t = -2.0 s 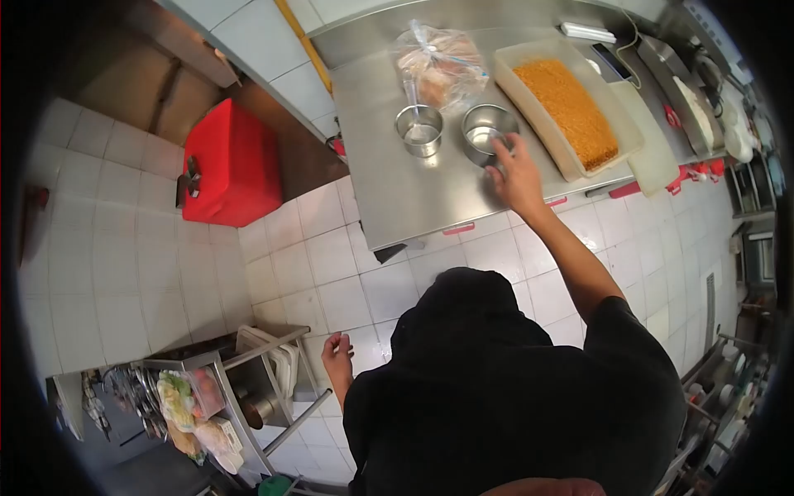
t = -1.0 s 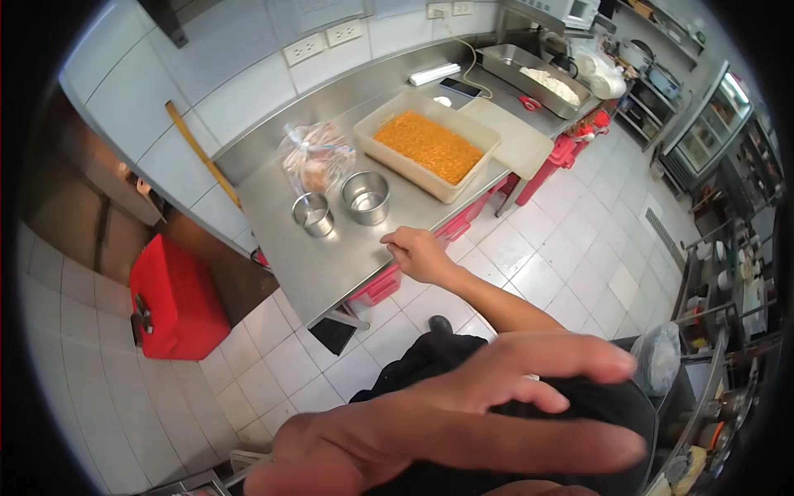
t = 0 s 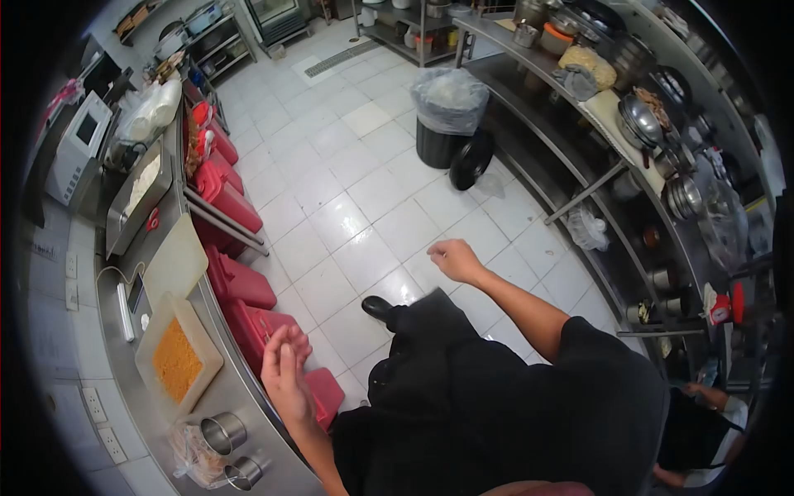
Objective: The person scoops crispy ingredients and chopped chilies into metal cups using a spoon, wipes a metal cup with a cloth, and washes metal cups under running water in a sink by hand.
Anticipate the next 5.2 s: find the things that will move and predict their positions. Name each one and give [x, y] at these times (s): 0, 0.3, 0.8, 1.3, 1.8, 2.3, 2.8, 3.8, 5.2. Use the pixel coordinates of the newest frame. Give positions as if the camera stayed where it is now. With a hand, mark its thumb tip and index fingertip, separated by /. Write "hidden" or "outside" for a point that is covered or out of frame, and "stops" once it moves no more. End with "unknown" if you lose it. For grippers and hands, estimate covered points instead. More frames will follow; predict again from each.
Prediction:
long metal spoon: hidden hidden hidden hidden hidden [528, 30] [552, 36] [585, 96] [619, 103]
gray cloth: [577, 83] [577, 83] [577, 83] [577, 83] [577, 83] [577, 83] [577, 83] [583, 67] [579, 71]
left hand: [284, 345]/[285, 327] [315, 375]/[315, 366] [351, 344]/[346, 347] [365, 288]/[361, 296] [395, 245]/[391, 257] [403, 210]/[397, 222] [449, 128]/[440, 130] [582, 82]/[579, 82] [592, 92]/[585, 90]
right hand: [436, 255]/[432, 253] [449, 231]/[446, 231] [505, 141]/[501, 138] [508, 62]/[507, 61] [496, 20]/[498, 20] [535, 31]/[534, 32] [568, 44]/[565, 45] [584, 101]/[580, 100] [620, 117]/[623, 111]

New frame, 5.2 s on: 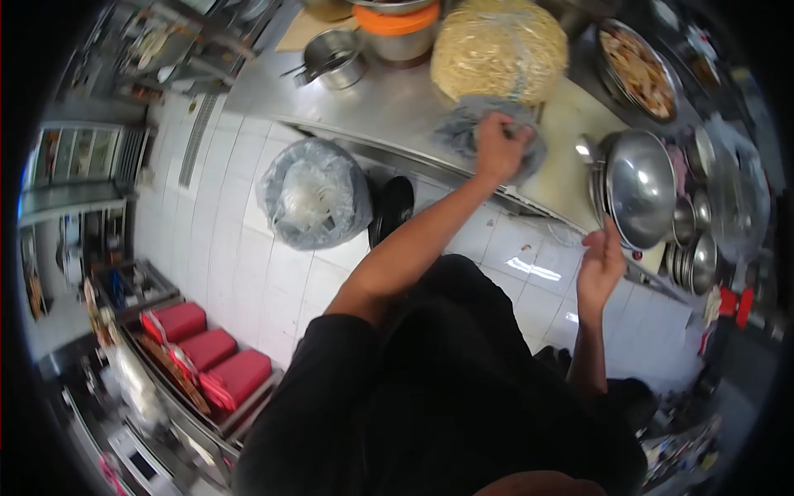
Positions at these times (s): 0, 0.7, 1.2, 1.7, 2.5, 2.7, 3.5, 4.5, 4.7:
long metal spoon: [594, 184] [352, 208] [283, 431] [283, 476] outside outside outside outside outside
gray cloth: [489, 136] [480, 246] hidden hidden hidden hidden hidden hidden hidden
left hand: [528, 133]/[511, 124] [359, 280]/[341, 262] [364, 476]/[364, 474] outside outside outside outside outside outside
right hand: [594, 240]/[603, 214] [385, 244]/[371, 237] [297, 426]/[298, 422] [282, 471]/[280, 469] outside outside outside outside outside

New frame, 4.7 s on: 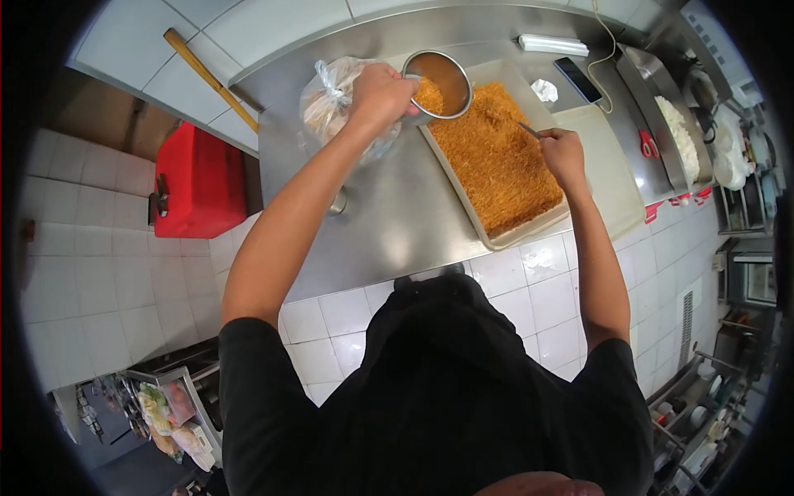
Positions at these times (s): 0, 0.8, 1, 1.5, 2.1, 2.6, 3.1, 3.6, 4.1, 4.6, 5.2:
larger steel cup with handle: [437, 86] [459, 98] [452, 85] [459, 80] [480, 105] [465, 96] [481, 111] [471, 111] [451, 87] [479, 107] [457, 87]
long metal spoon: [525, 126] [543, 147] [519, 167] [539, 146] [556, 111] [531, 170] [533, 122] [537, 132] [531, 141] [511, 106] [516, 160]
left hand: [413, 85]/[405, 88] [436, 96]/[430, 101] [427, 90]/[420, 92] [438, 89]/[428, 89] [458, 113]/[451, 114] [445, 103]/[436, 104] [461, 115]/[453, 118] [452, 112]/[445, 116] [431, 87]/[428, 90] [462, 109]/[454, 110] [437, 89]/[433, 95]
right hand: [546, 138]/[540, 134] [563, 165]/[563, 160] [536, 175]/[532, 170] [563, 162]/[556, 160] [582, 150]/[578, 134] [553, 179]/[549, 176] [565, 151]/[564, 140] [555, 151]/[556, 148] [551, 152]/[546, 147] [544, 137]/[539, 122] [535, 166]/[531, 165]

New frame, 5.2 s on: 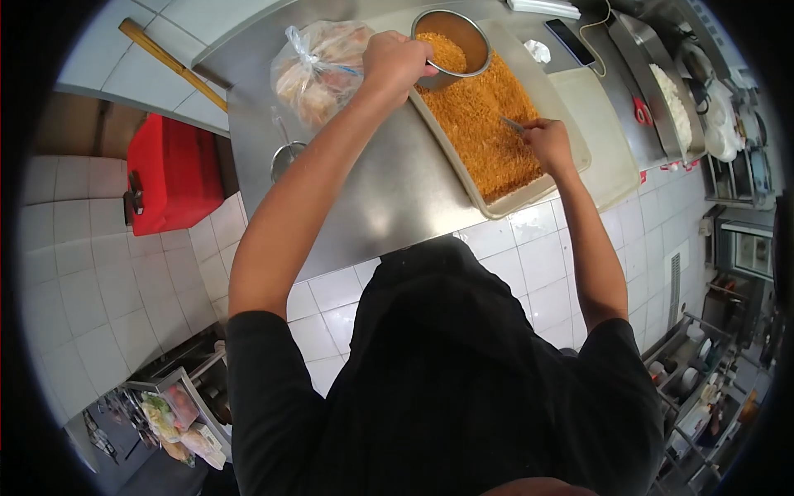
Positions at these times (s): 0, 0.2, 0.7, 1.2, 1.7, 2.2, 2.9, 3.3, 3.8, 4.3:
larger steel cup with handle: [449, 46] [446, 47] [460, 53] [457, 50] [455, 48] [476, 69] [445, 44] [457, 55] [460, 64] [441, 46]
long metal spoon: [510, 123] [527, 113] [535, 97] [510, 136] [549, 122] [558, 54] [516, 109] [545, 77] [529, 97] [526, 108]
left hand: [428, 48]/[423, 54] [427, 51]/[422, 57] [444, 54]/[435, 53] [432, 46]/[429, 48] [433, 48]/[427, 49] [452, 66]/[445, 68] [423, 45]/[417, 47] [434, 53]/[428, 55] [438, 63]/[432, 66] [419, 47]/[412, 48]
right hand: [531, 129]/[526, 127] [553, 126]/[546, 124] [565, 114]/[559, 110] [526, 144]/[520, 140] [573, 136]/[565, 133] [581, 96]/[582, 84] [534, 117]/[526, 114] [577, 100]/[570, 93] [547, 116]/[548, 111] [546, 121]/[541, 118]

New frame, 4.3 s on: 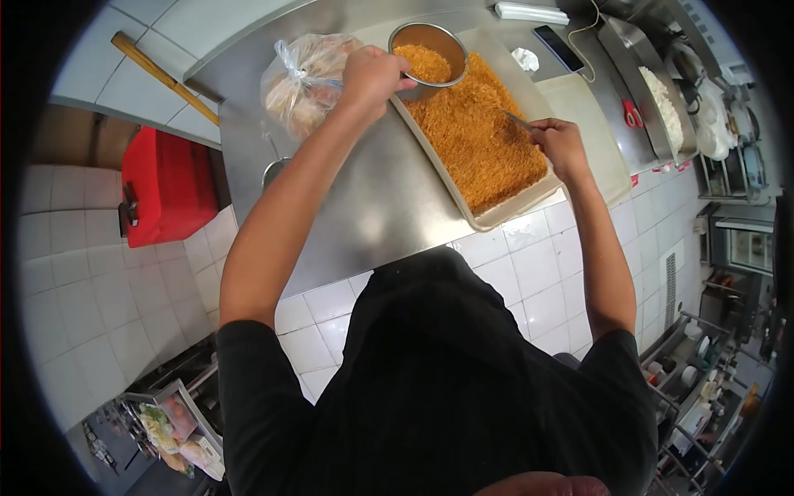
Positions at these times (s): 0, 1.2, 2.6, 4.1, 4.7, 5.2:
larger steel cup with handle: [427, 58] [416, 76] [415, 69] [434, 77] [447, 83] [420, 61]
long metal spoon: [514, 118] [489, 102] [511, 96] [534, 91] [523, 137] [519, 137]
left hand: [404, 60]/[398, 61] [383, 79]/[379, 79] [388, 72]/[381, 73] [411, 84]/[403, 83] [423, 84]/[418, 85] [397, 65]/[389, 65]
right hand: [534, 131]/[529, 127] [508, 113]/[502, 112] [539, 114]/[532, 111] [567, 119]/[561, 110] [547, 144]/[546, 138] [544, 149]/[534, 141]

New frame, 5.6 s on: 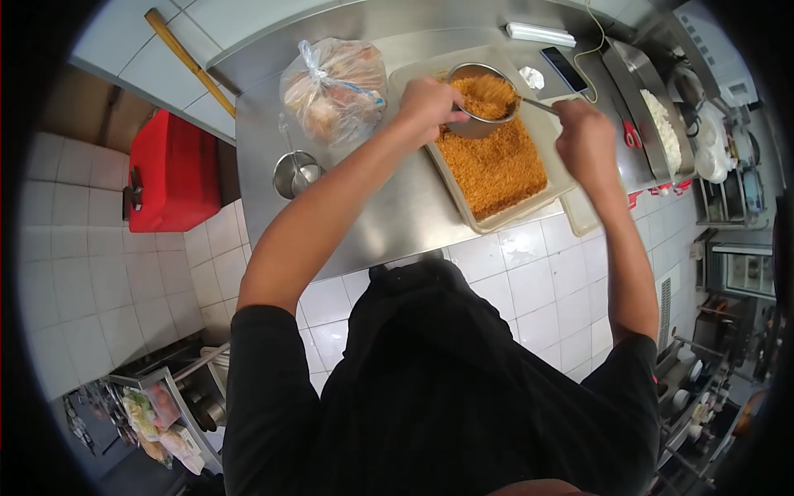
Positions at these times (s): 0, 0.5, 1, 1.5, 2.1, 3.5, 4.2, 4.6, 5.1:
larger steel cup with handle: [480, 98] [451, 78] [441, 61] [489, 101] [438, 55] [456, 79] [480, 92] [476, 95] [436, 75]
long metal spoon: [524, 99] [503, 149] [521, 143] [541, 91] [483, 145] [504, 172] [546, 98] [551, 112] [497, 166]
left hand: [459, 95]/[454, 94] [425, 79]/[419, 79] [421, 60]/[415, 61] [466, 99]/[464, 99] [410, 57]/[405, 59] [429, 82]/[423, 82] [461, 91]/[456, 93] [452, 93]/[449, 94] [411, 75]/[405, 73]
right hand: [566, 122]/[558, 105] [518, 153]/[514, 146] [545, 154]/[539, 150] [581, 131]/[572, 111] [500, 151]/[495, 147] [526, 173]/[521, 173] [584, 127]/[580, 114] [578, 143]/[573, 128] [522, 173]/[515, 169]

